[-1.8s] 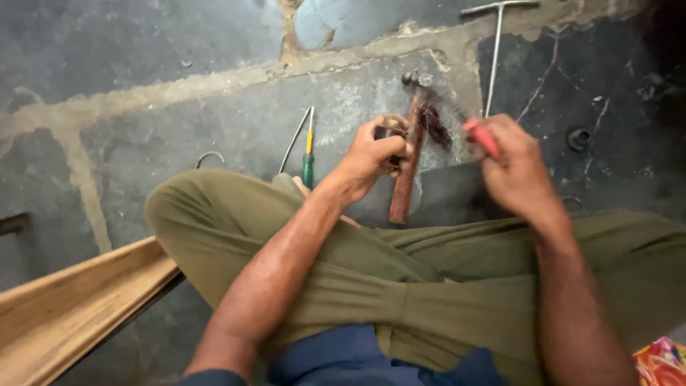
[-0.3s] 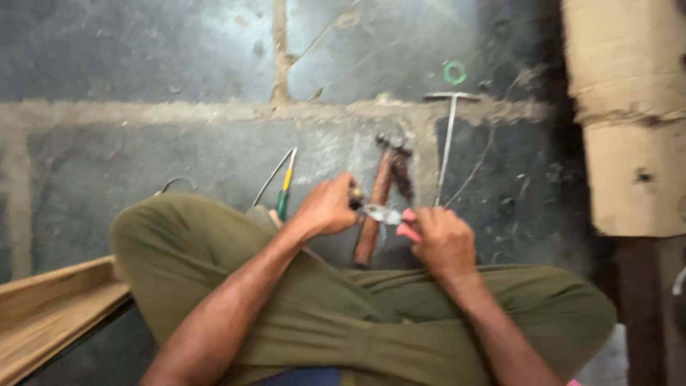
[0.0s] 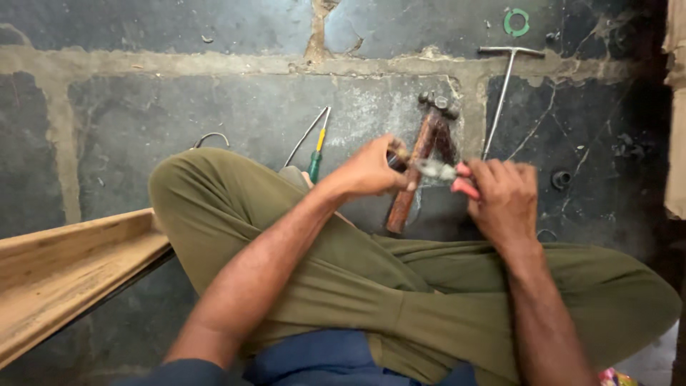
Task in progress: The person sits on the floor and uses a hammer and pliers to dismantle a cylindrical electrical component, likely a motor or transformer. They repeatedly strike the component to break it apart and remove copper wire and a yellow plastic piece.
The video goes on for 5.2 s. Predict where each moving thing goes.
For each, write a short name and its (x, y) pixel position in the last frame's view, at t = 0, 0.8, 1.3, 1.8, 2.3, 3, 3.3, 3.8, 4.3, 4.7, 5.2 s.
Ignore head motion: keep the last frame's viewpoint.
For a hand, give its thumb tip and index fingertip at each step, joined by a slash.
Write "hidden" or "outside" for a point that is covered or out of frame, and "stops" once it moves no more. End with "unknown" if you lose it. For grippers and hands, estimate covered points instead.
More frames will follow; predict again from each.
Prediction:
red-handled pliers: (452, 175) (492, 157) (485, 166) (513, 186) (516, 180) stops
wooden-handled ball-peen hammer: (419, 157) (419, 157) (419, 157) (419, 157) (421, 161) (415, 163) (438, 126) (448, 116) (443, 100) (411, 123) (431, 137)
dark cylindrical coil spool: (396, 159) (414, 164) (412, 157) (394, 143) (379, 133) (371, 116) (369, 111) (363, 106) (357, 100) (356, 97) (409, 145)
copper wire bundle: (444, 139) (444, 139) (479, 141) stops
left hand: (414, 185)/(406, 157) (414, 131)/(428, 161) (410, 123)/(427, 152) (405, 160)/(397, 132) (379, 146)/(374, 114) (373, 124)/(362, 99) (369, 117)/(358, 91) (360, 108)/(348, 102) (355, 100)/(343, 99) (354, 96)/(341, 95) (418, 122)/(407, 99)
right hand: (459, 182)/(468, 166) (472, 164)/(466, 158) (483, 182)/(489, 169) (513, 200)/(529, 193) (401, 167)/(443, 142) (408, 168)/(420, 148) (435, 155)/(466, 116) (445, 138)/(478, 99) (435, 122)/(472, 89) (405, 142)/(422, 106) (435, 132)/(409, 123)

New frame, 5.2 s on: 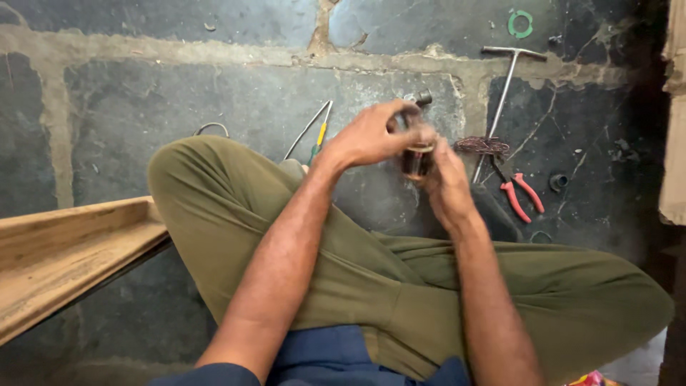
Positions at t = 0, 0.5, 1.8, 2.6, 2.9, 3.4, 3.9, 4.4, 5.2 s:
wooden-handled ball-peen hammer: (422, 120) (422, 120) (422, 120) (422, 120) (422, 120) (422, 120) (422, 120) (422, 120) (426, 156)
dark cylindrical coil spool: (416, 155) (474, 157) (497, 197) (501, 186) (504, 189) (474, 194) (477, 180) (477, 186) (424, 151)
copper wire bundle: (481, 147) hidden (523, 189) (436, 141) (431, 146) (436, 153) (381, 158) (356, 156) (356, 156)
left hand: (427, 133)/(415, 110) (420, 115)/(412, 110) (487, 200)/(508, 160) (424, 148)/(432, 138) (422, 153)/(428, 137) (428, 173)/(435, 148) (379, 168)/(375, 148) (443, 213)/(476, 160) (450, 165)/(437, 140)
right hand: (443, 143)/(416, 134) (525, 143)/(476, 133) (544, 191)/(505, 174) (528, 183)/(496, 172) (534, 185)/(493, 158) (501, 187)/(472, 159) (498, 182)/(475, 164) (502, 180)/(474, 166) (421, 194)/(447, 164)

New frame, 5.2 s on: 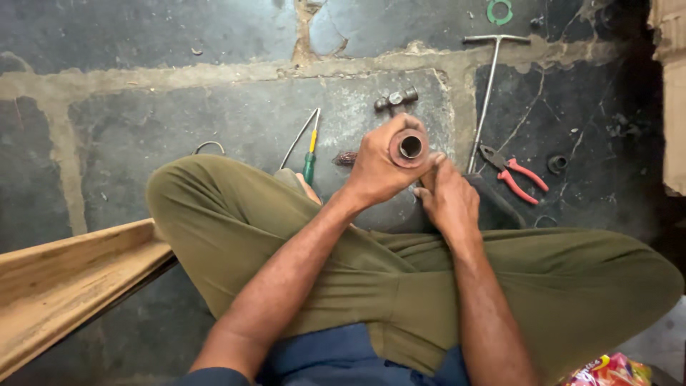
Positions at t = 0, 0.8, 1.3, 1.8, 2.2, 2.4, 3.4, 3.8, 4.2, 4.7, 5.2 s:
red-handled pliers: (512, 174) (512, 174) (512, 174) (512, 174) (512, 174) (512, 174) (502, 171) (469, 167) (398, 197) (405, 201) (391, 194)
wooden-handled ball-peen hammer: (416, 152) (420, 174) (428, 183) (438, 128) (421, 153) stops
dark cylindrical coil spool: (408, 147) (379, 128) (383, 129) (359, 115) (378, 123) (383, 127) (372, 119) (366, 125) (376, 130) (385, 139) (372, 131)
yellow brass-coloured sleeve: (411, 147) hidden hidden (366, 131) (387, 138) (391, 141) (377, 134) (372, 138) (380, 145) (386, 154) (379, 149)
left hand: (436, 157)/(420, 135) (393, 119)/(381, 110) (398, 126)/(387, 114) (325, 84)/(361, 108) (351, 91)/(403, 99) (356, 96)/(401, 111) (346, 82)/(379, 111) (365, 91)/(372, 110) (383, 99)/(383, 121) (399, 113)/(396, 128) (379, 102)/(377, 112)
right hand: (417, 190)/(440, 158) (435, 238)/(447, 202) (444, 251)/(461, 212) (441, 167)/(460, 142) (398, 173)/(406, 151) (378, 160)/(390, 143) (497, 179)/(519, 159) (456, 180)/(461, 159) (397, 203)/(390, 192) (398, 208)/(389, 198) (408, 203)/(403, 181)

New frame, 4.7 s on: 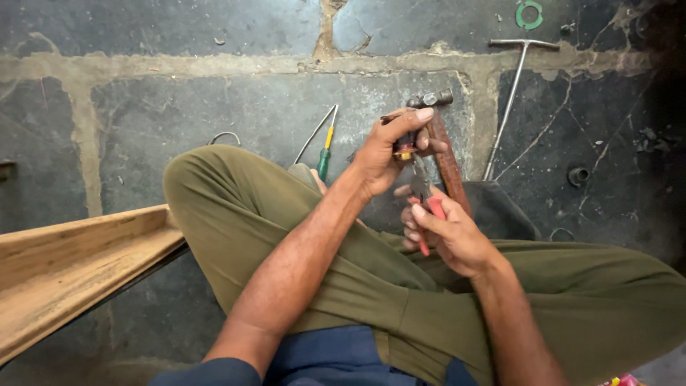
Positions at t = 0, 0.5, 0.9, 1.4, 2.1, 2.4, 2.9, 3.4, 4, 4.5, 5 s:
red-handled pliers: (424, 204) (410, 198) (417, 199) (412, 191) (433, 163) (474, 169) (479, 159) stops
wooden-handled ball-peen hammer: (445, 158) (445, 158) (445, 158) (445, 158) (445, 158) (445, 158) (448, 153) (475, 140) (518, 119) (512, 113) (482, 136)
dark cylindrical coil spool: (404, 139) (386, 137) (379, 125) (365, 120) (370, 136) (361, 132) (343, 127) stops
yellow brass-coloured sleeve: (404, 155) (397, 150) (392, 152) (381, 144) (401, 132) (408, 141) (405, 134) (405, 117) (405, 118) (404, 115) (401, 110)
left hand: (422, 114)/(417, 130) (400, 101)/(397, 112) (399, 95)/(396, 106) (364, 82)/(363, 99) (384, 142)/(364, 116) (385, 151)/(377, 115) (388, 136)/(394, 124) (400, 128)/(396, 111) (398, 128)/(395, 114) (398, 127)/(392, 115) (397, 125)/(389, 111)
right hand: (413, 211)/(404, 200) (423, 207)/(419, 184) (412, 212)/(402, 204) (417, 206)/(414, 182) (441, 174)/(436, 145) (464, 187)/(466, 157) (436, 183)/(461, 151) (463, 160)/(488, 134) (479, 163)/(525, 131) (472, 155)/(512, 122) (452, 162)/(475, 126)

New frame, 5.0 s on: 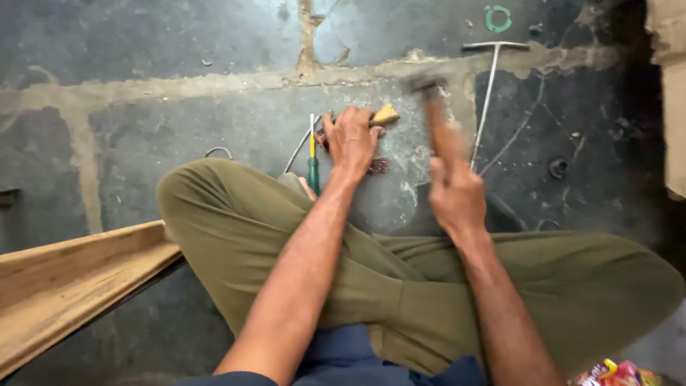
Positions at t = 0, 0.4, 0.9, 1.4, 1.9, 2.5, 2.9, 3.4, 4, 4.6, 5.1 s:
wooden-handled ball-peen hammer: (442, 134) (434, 134) (460, 130) (442, 123) (433, 114) (418, 130) (435, 120) (421, 129) (426, 127) (402, 138) (423, 125)
yellow brass-coloured sleeve: (384, 116) (382, 116) (376, 121) (394, 112) (385, 109) (386, 109) (386, 109) (383, 111) (375, 96) (386, 123) (386, 123)
left hand: (381, 130)/(373, 117) (380, 130)/(369, 117) (375, 128)/(378, 94) (387, 121)/(383, 115) (377, 118)/(377, 110) (375, 117)/(376, 114) (375, 119)/(377, 112) (369, 111)/(373, 102) (366, 111)/(372, 88) (330, 79)/(323, 61) (333, 82)/(326, 65)
right hand: (431, 162)/(449, 125) (424, 161)/(442, 124) (451, 152)/(473, 126) (437, 156)/(466, 118) (433, 153)/(460, 117) (422, 153)/(443, 112) (426, 157)/(448, 121) (419, 161)/(438, 123) (428, 153)/(450, 118) (408, 162)/(422, 124) (426, 161)/(441, 123)

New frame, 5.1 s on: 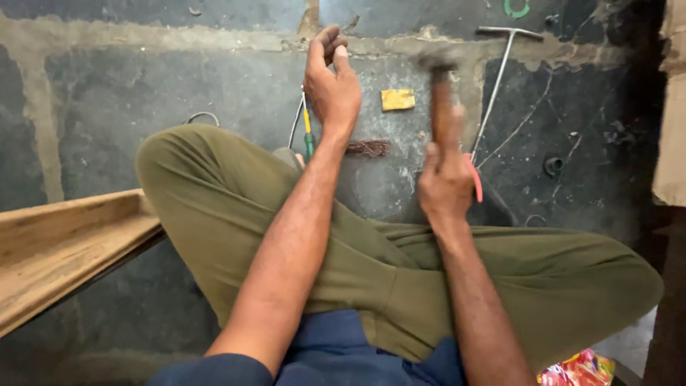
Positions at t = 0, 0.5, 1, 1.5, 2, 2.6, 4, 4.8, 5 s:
wooden-handled ball-peen hammer: (442, 109) (445, 112) (425, 123) (410, 124) (398, 130) (425, 126) (423, 126) (440, 120) (406, 133)
yellow brass-coloured sleeve: (398, 100) (398, 100) (398, 100) (398, 100) (398, 100) (398, 100) (396, 101) (372, 104) (372, 108)
left hand: (338, 52)/(332, 32) (333, 54)/(328, 34) (341, 55)/(338, 37) (339, 58)/(336, 39) (340, 56)/(337, 36) (374, 78)/(374, 50) (373, 126)/(386, 106) (358, 91)/(363, 67) (349, 86)/(354, 62)
right hand: (428, 148)/(451, 109) (434, 145)/(465, 110) (422, 153)/(443, 117) (410, 149)/(428, 113) (400, 157)/(413, 118) (424, 149)/(445, 114) (422, 154)/(440, 118) (434, 154)/(459, 118) (407, 161)/(421, 122)

